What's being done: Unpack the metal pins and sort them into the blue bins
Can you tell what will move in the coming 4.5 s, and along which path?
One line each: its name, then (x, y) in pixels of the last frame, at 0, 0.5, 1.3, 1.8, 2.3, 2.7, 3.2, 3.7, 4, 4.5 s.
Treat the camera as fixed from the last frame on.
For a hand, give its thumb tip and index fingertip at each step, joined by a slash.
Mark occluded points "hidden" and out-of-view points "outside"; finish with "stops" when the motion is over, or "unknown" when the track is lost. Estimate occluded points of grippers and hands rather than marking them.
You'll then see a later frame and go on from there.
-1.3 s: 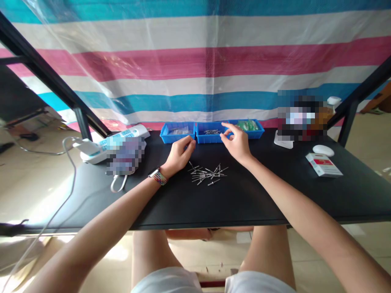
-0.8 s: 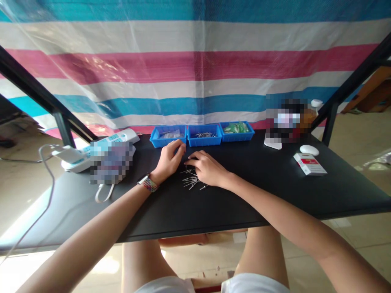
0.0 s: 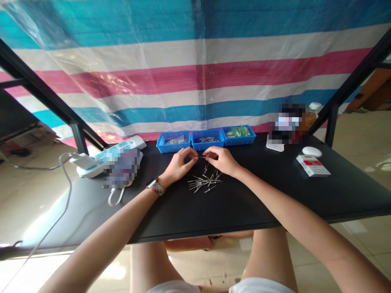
silver metal pin: (202, 157) (202, 156) (202, 155) (216, 142) hidden hidden hidden hidden hidden hidden
silver metal pin: hidden (202, 170) (202, 170) (202, 170) (203, 170) (202, 170) (203, 166) (201, 169) (201, 166) (204, 156)
right hand: (206, 159)/(204, 158) (205, 156)/(206, 154) (205, 156)/(207, 155) (211, 144)/(211, 142) (207, 164)/(200, 167) (204, 166)/(201, 168) (208, 163)/(207, 165) (207, 167)/(207, 169) (207, 165)/(207, 167) (207, 153)/(211, 161)

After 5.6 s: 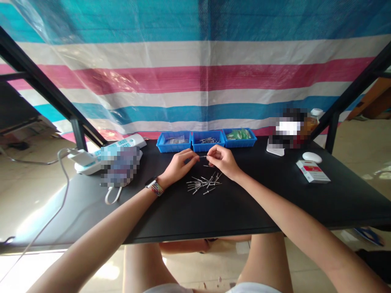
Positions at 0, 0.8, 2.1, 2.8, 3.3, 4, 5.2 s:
silver metal pin: (208, 166) (206, 167) (201, 158) (202, 156) (203, 156) hidden hidden
left hand: (199, 158)/(198, 163) (197, 156)/(197, 164) (197, 157)/(195, 163) (198, 157)/(195, 164) (198, 157)/(196, 166) (197, 157)/(189, 168) (200, 162)/(199, 162)
right hand: (205, 158)/(210, 157) (208, 165)/(207, 163) (203, 158)/(208, 159) (203, 159)/(207, 157) (205, 159)/(209, 157) (213, 158)/(212, 157) (207, 158)/(210, 156)

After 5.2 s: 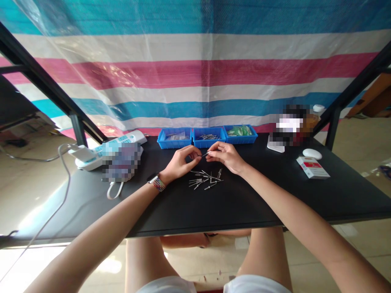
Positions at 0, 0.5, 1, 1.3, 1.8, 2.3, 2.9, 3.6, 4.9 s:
silver metal pin: (205, 155) (204, 153) (204, 152) (204, 153) (204, 153) (216, 143) hidden hidden hidden
silver metal pin: hidden hidden hidden hidden hidden hidden (202, 173) (205, 159) (203, 154)
right hand: (208, 154)/(211, 152) (208, 153)/(210, 152) (207, 152)/(210, 154) (207, 151)/(211, 156) (207, 156)/(211, 154) (211, 146)/(215, 145) (208, 169)/(201, 174) (210, 161)/(210, 160) (206, 153)/(210, 154)

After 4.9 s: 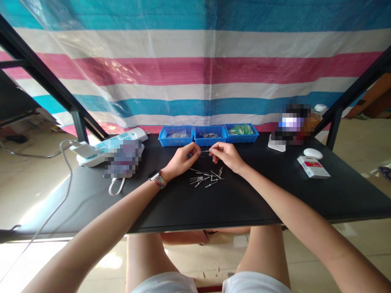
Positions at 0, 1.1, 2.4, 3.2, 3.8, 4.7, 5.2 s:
silver metal pin: hidden (199, 159) (205, 149) (216, 130) hidden hidden hidden
silver metal pin: hidden hidden (196, 167) (196, 167) (198, 163) (204, 151) (205, 150)
left hand: (201, 153)/(199, 155) (199, 158)/(202, 157) (203, 151)/(200, 153) (199, 158)/(198, 160) (200, 165)/(200, 164) (202, 148)/(197, 149) (203, 148)/(196, 152)
right hand: (208, 151)/(211, 152) (215, 148)/(211, 147) (207, 147)/(209, 155) (219, 134)/(218, 131) (218, 144)/(215, 147) (205, 158)/(209, 154) (206, 152)/(209, 155)

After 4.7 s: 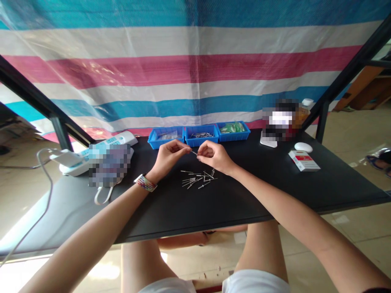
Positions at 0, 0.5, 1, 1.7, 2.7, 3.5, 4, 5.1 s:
silver metal pin: (194, 152) (195, 151) (195, 150) (196, 150) (203, 131) hidden hidden hidden
silver metal pin: (185, 171) (185, 171) (185, 171) (185, 171) (185, 171) (188, 164) (190, 158) (196, 151)
left hand: (192, 149)/(187, 150) (193, 149)/(187, 153) (193, 151)/(190, 155) (194, 153)/(191, 153) (192, 160)/(191, 163) (191, 165)/(193, 164) (192, 154)/(192, 154) (194, 152)/(190, 156)
right hand: (196, 159)/(200, 154) (196, 153)/(200, 155) (198, 148)/(201, 153) (199, 152)/(203, 151) (210, 136)/(208, 132) (211, 146)/(206, 148) (205, 153)/(201, 155) (199, 151)/(201, 152)

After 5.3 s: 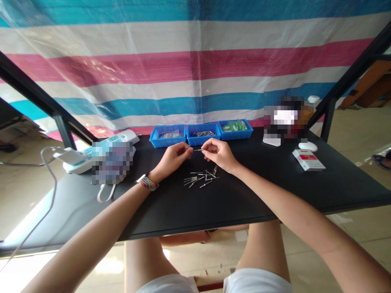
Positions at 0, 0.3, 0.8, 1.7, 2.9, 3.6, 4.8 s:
silver metal pin: (197, 150) (198, 149) (198, 150) (214, 135) hidden hidden hidden
silver metal pin: (194, 173) (194, 173) (194, 173) (198, 172) (197, 150) stops
left hand: (195, 150)/(190, 156) (196, 153)/(193, 152) (194, 149)/(191, 157) (198, 174)/(199, 174) (196, 150)/(194, 152) (196, 150)/(192, 152) (194, 149)/(190, 154)
right hand: (200, 152)/(203, 151) (200, 148)/(204, 153) (201, 152)/(204, 151) (220, 138)/(214, 138) (199, 155)/(200, 152) (200, 146)/(203, 152) (200, 149)/(206, 148)

